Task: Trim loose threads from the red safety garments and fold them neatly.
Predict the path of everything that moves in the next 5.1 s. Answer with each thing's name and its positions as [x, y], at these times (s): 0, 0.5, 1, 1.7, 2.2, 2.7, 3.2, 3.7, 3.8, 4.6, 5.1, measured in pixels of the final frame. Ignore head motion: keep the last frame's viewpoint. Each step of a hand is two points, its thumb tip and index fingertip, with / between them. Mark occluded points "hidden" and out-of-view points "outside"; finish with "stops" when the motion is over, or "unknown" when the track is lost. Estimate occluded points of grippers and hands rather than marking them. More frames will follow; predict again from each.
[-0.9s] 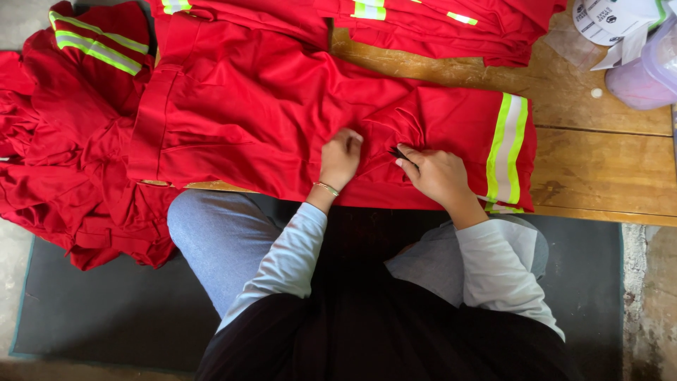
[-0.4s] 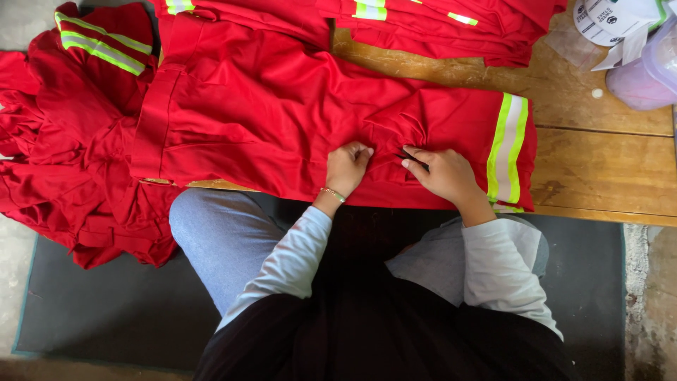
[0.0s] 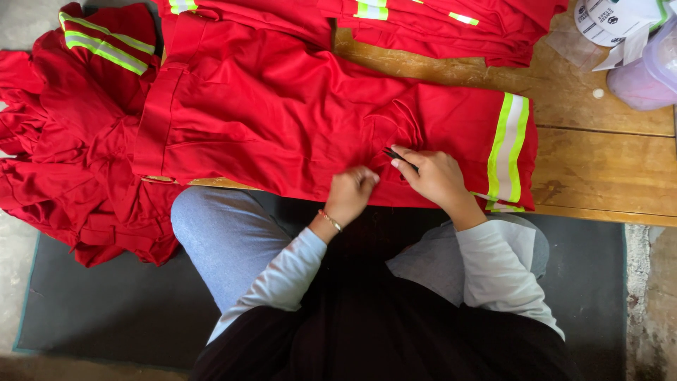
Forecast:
small black thread snips: [400, 159] [412, 153] [415, 155] [410, 154] [409, 156] [412, 166] [414, 170] [408, 163] [407, 162] [413, 165] [407, 163]
left hand: [377, 178]/[378, 179] [370, 160]/[383, 152] [375, 147]/[375, 146] [402, 185]/[399, 174] [385, 161]/[389, 157] [381, 149]/[378, 148] [391, 161]/[391, 160] [392, 156]/[388, 154] [392, 156]/[388, 155] [367, 215]/[362, 215] [369, 163]/[364, 164]
right hand: [396, 162]/[392, 149] [405, 157]/[407, 145] [406, 157]/[406, 146] [403, 158]/[403, 143] [405, 161]/[401, 143] [412, 170]/[411, 165] [407, 176]/[405, 168] [403, 167]/[409, 161] stops

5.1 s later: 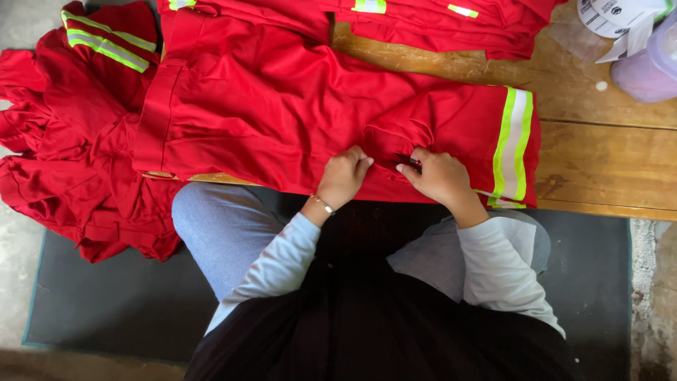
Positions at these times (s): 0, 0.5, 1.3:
small black thread snips: [409, 162] [417, 163] [569, 142]
left hand: [371, 162]/[366, 164] [394, 193]/[394, 167] [462, 213]/[473, 187]
right hand: [401, 167]/[413, 161] [406, 168]/[409, 155] [559, 151]/[575, 143]

